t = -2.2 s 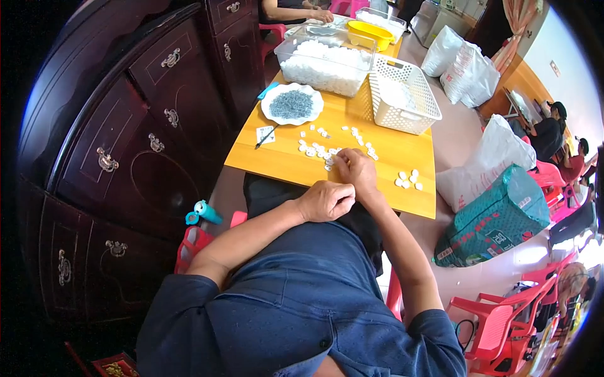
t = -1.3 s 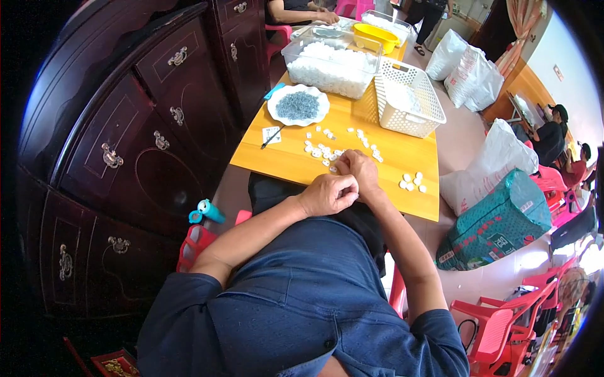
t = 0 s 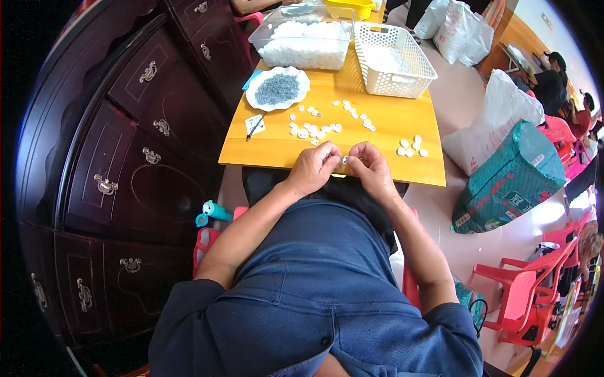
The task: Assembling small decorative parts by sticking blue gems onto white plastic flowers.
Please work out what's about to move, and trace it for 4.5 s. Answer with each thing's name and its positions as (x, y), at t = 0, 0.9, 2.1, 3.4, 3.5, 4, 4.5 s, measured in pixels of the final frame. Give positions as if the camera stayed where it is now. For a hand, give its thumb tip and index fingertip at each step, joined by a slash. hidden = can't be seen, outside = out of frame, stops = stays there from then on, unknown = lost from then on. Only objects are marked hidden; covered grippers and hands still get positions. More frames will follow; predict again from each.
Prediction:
small white plastic flower base: (345, 160) (344, 161) (354, 155) (370, 142) (371, 142) (371, 143) (365, 148)
left hand: (337, 157)/(336, 157) (338, 158)/(337, 158) (329, 127)/(332, 124) (343, 124)/(337, 124) (344, 124)/(339, 123) (343, 139)/(348, 136) (346, 149)/(350, 140)
right hand: (349, 160)/(351, 157) (346, 160)/(349, 159) (359, 151)/(361, 151) (369, 144)/(369, 144) stops

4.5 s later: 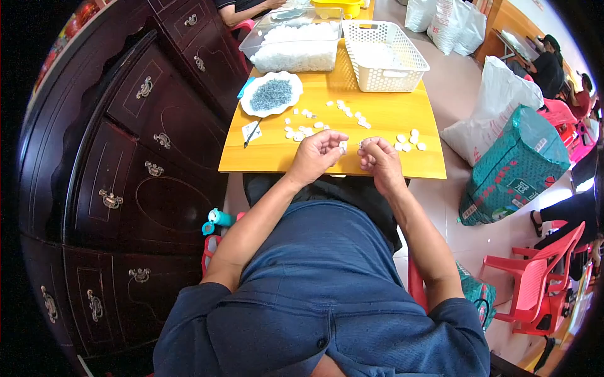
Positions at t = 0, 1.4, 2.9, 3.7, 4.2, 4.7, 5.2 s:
small white plastic flower base: (361, 146) (353, 149) (346, 155) stops
left hand: (342, 149)/(345, 140) (342, 153)/(344, 143) (344, 158)/(349, 147) (345, 164)/(346, 148) (344, 163)/(345, 149) stops
right hand: (366, 142)/(365, 145) (358, 148)/(356, 151) (351, 153)/(348, 157) (350, 153)/(343, 157) (348, 153)/(344, 161) stops

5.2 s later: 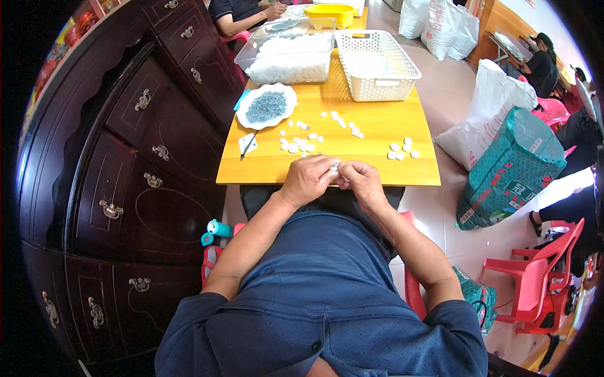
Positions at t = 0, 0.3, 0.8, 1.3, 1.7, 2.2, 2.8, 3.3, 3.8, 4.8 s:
small white plastic flower base: (335, 168) (335, 168) (334, 168) (371, 161) (384, 159) stops
small white plastic flower cap: (334, 167) (335, 168) (333, 168) (371, 161) (384, 159) stops
left hand: (336, 172)/(338, 163) (337, 172)/(338, 163) (335, 173)/(336, 161) (300, 142)/(300, 140) (318, 150)/(316, 149) (309, 137)/(306, 138) (294, 149)/(295, 148) (298, 153)/(301, 151) (316, 157)/(316, 149) (322, 162)/(320, 151)
right hand: (342, 166)/(337, 174) (342, 166)/(337, 173) (341, 164)/(337, 173) (378, 159)/(379, 161) (389, 155)/(394, 155) (351, 146)/(353, 144) (324, 137)/(324, 135) (326, 140)/(330, 137) (333, 163)/(337, 160) (328, 167)/(334, 163)

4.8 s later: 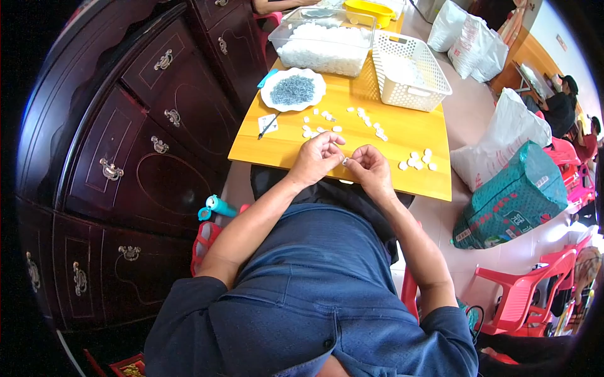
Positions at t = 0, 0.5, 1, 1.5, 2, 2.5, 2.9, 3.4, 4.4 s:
small white plastic flower cap: hidden hidden hidden hidden (335, 141) (340, 153) (341, 154) (344, 157) (346, 157)
left hand: (342, 156)/(342, 145) (341, 157)/(341, 146) (328, 133)/(330, 129) (336, 130)/(335, 126) (335, 145)/(337, 139) (339, 156)/(342, 149) (339, 159)/(344, 149) (343, 161)/(347, 152) (346, 160)/(352, 153)

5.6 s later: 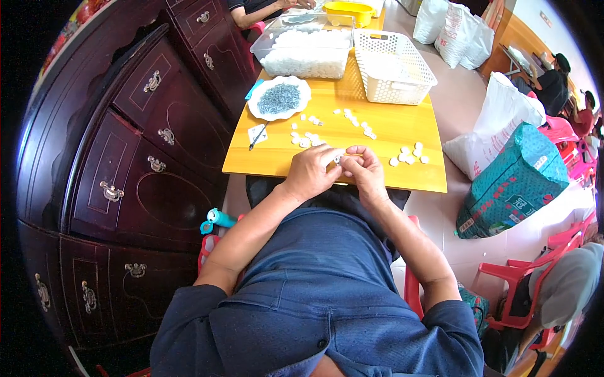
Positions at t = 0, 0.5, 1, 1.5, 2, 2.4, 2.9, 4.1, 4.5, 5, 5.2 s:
small white plastic flower base: (338, 160) (339, 163) (339, 162) (339, 161) (363, 155) (378, 152) stops
small white plastic flower cap: (337, 159) (338, 162) (338, 162) (339, 161) (363, 155) (378, 152) stops
left hand: (341, 165)/(341, 152) (343, 169)/(343, 154) (342, 166)/(342, 157) (344, 166)/(341, 152) (317, 132)/(319, 124) (318, 129)/(319, 126) (319, 128)/(316, 129) (350, 162)/(346, 160) (345, 160)/(344, 158) stops
right hand: (344, 158)/(348, 151) (346, 156)/(349, 154) (345, 157)/(347, 155) (346, 155)/(348, 154) (378, 151)/(379, 148) (382, 148)/(384, 147) (383, 148)/(386, 145) (357, 153)/(352, 163) (354, 156)/(350, 164) stops

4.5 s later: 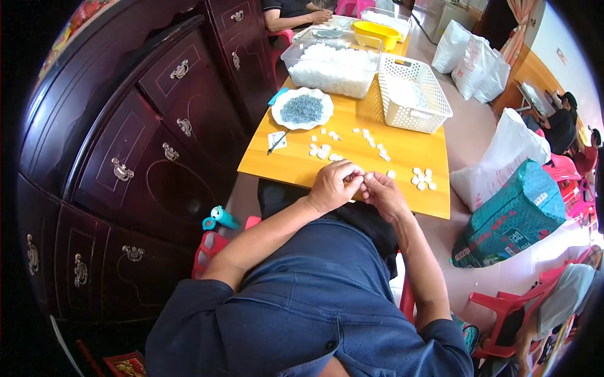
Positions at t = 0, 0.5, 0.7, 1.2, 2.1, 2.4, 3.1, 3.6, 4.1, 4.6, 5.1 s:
left hand: (359, 177)/(358, 175) (358, 175)/(357, 173) (357, 175)/(357, 174) (357, 177)/(355, 175) (357, 177)/(355, 177) (354, 178)/(352, 176) (353, 176)/(353, 176) (353, 177)/(353, 176) (348, 175)/(346, 176) (323, 146)/(320, 156) (323, 146)/(321, 154)
right hand: (367, 174)/(362, 181) (365, 173)/(360, 179) (365, 174)/(360, 179) (363, 174)/(360, 180) (364, 175)/(361, 182) (361, 178)/(360, 182) (360, 176)/(357, 181) (361, 176)/(357, 182) (356, 176)/(352, 182) (351, 170)/(355, 172) (350, 159)/(351, 160)

